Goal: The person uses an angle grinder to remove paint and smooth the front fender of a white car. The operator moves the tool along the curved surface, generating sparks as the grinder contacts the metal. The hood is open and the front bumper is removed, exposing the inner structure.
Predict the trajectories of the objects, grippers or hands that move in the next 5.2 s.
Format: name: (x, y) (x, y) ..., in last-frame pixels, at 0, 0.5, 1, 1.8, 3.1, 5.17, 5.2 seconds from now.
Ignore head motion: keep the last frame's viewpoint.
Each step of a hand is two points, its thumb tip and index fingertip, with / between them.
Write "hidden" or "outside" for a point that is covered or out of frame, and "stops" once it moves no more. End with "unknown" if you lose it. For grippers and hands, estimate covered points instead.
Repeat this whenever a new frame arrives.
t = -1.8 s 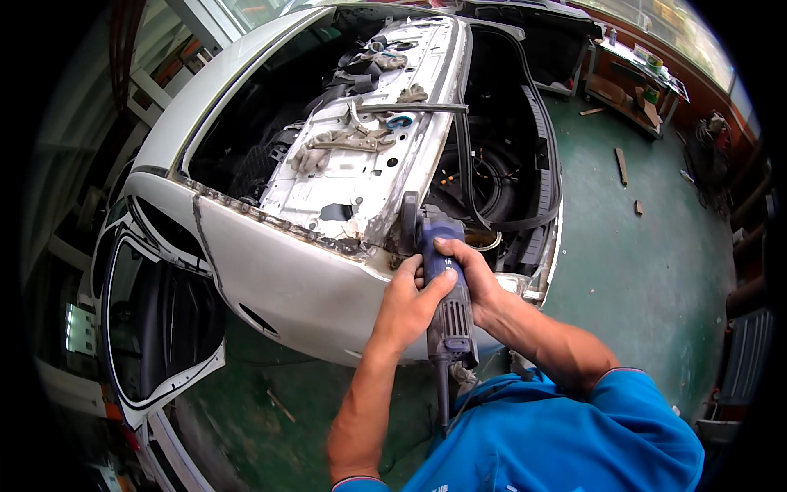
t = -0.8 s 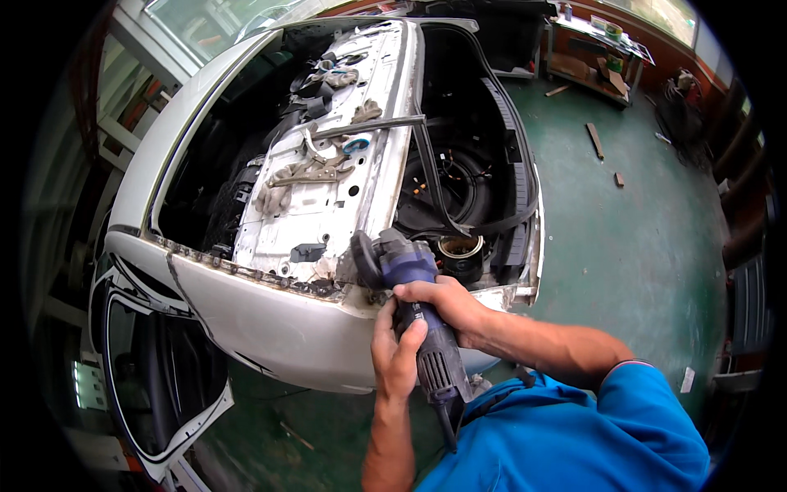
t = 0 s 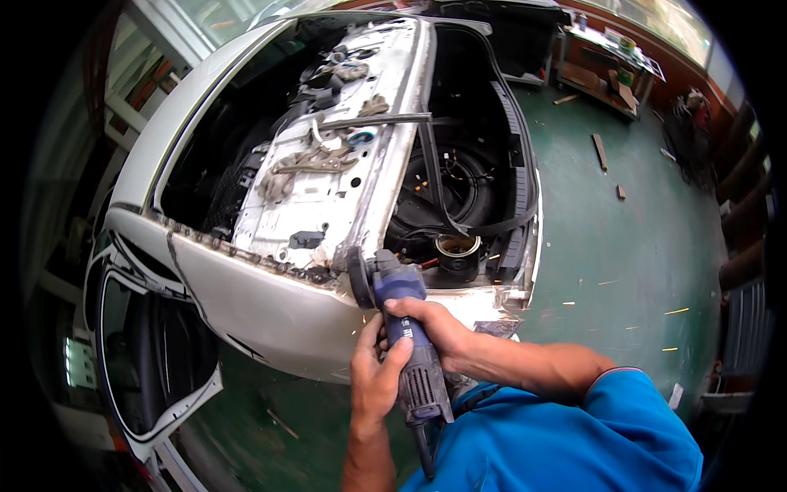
purple and grey angle grinder: (405, 330) (416, 325) (420, 295) (398, 303) (410, 313) (415, 313) (399, 322)
left hand: (407, 338)/(391, 308) (415, 331)/(397, 306) (407, 298)/(395, 279) (371, 301)/(379, 286) (393, 324)/(385, 294) (434, 352)/(380, 314) (429, 359)/(372, 318)
right hand: (391, 300)/(385, 321) (406, 290)/(394, 315) (421, 255)/(397, 283) (400, 259)/(377, 283) (410, 269)/(389, 296) (403, 279)/(383, 304) (394, 285)/(376, 309)

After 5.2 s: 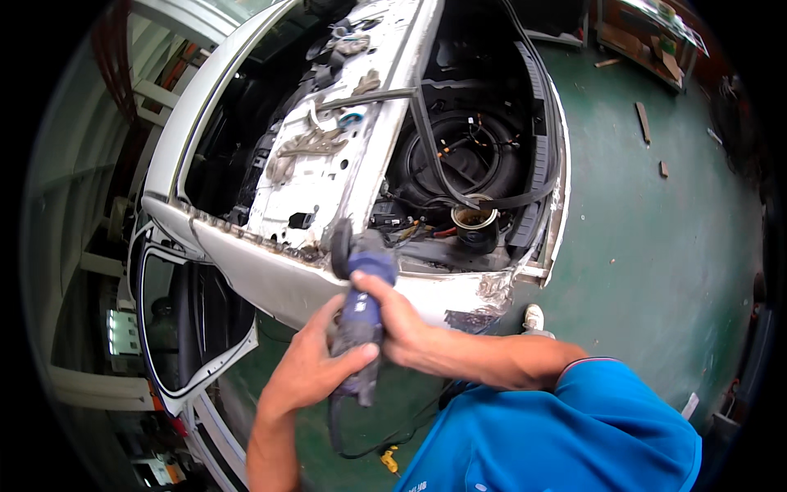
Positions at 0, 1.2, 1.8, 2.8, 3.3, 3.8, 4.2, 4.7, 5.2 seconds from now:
purple and grey angle grinder: (363, 307) (346, 271) (344, 278) (361, 288) (426, 202) (390, 214) (384, 200) (386, 198) (381, 212)
left hand: (372, 349)/(341, 301) (345, 329)/(324, 264) (346, 330)/(321, 272) (395, 341)/(337, 295) (441, 262)/(435, 236) (373, 216)/(402, 196) (370, 199)/(393, 174) (367, 190)/(394, 169) (355, 205)/(388, 189)
right hand: (360, 272)/(350, 292) (335, 262)/(320, 287) (328, 265)/(319, 292) (344, 283)/(346, 294) (412, 222)/(416, 191) (396, 242)/(393, 200) (390, 224)/(386, 184) (385, 218)/(392, 179) (378, 236)/(388, 194)

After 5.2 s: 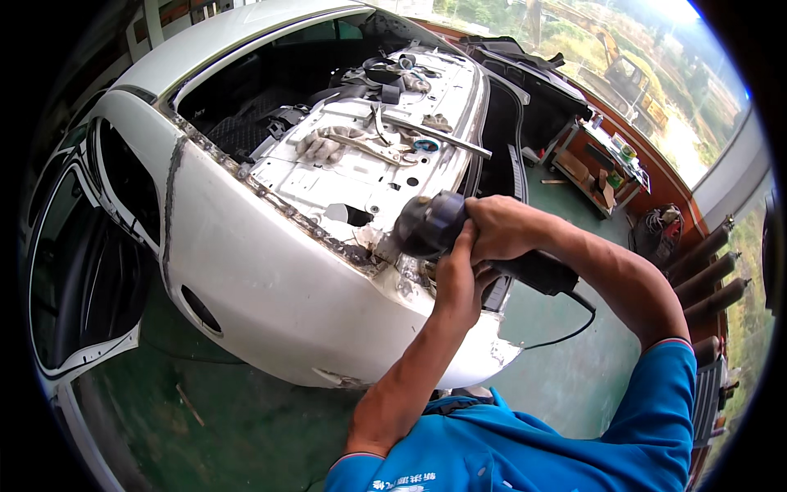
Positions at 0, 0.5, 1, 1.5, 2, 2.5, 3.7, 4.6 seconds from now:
purple and grey angle grinder: (476, 236) (473, 243) (463, 254) (466, 261) (444, 259) (446, 254) (424, 215) (417, 221)
left hand: (464, 219)/(484, 219) (459, 233)/(480, 227) (455, 251)/(473, 238) (454, 256)/(474, 242) (442, 256)/(460, 238) (443, 251)/(462, 232) (431, 210)/(420, 194) (420, 216)/(409, 202)
right hand: (470, 256)/(478, 223) (468, 266)/(476, 235) (469, 281)/(472, 244) (472, 286)/(472, 248) (464, 280)/(459, 248) (468, 274)/(462, 242) (445, 216)/(431, 197) (438, 219)/(423, 202)

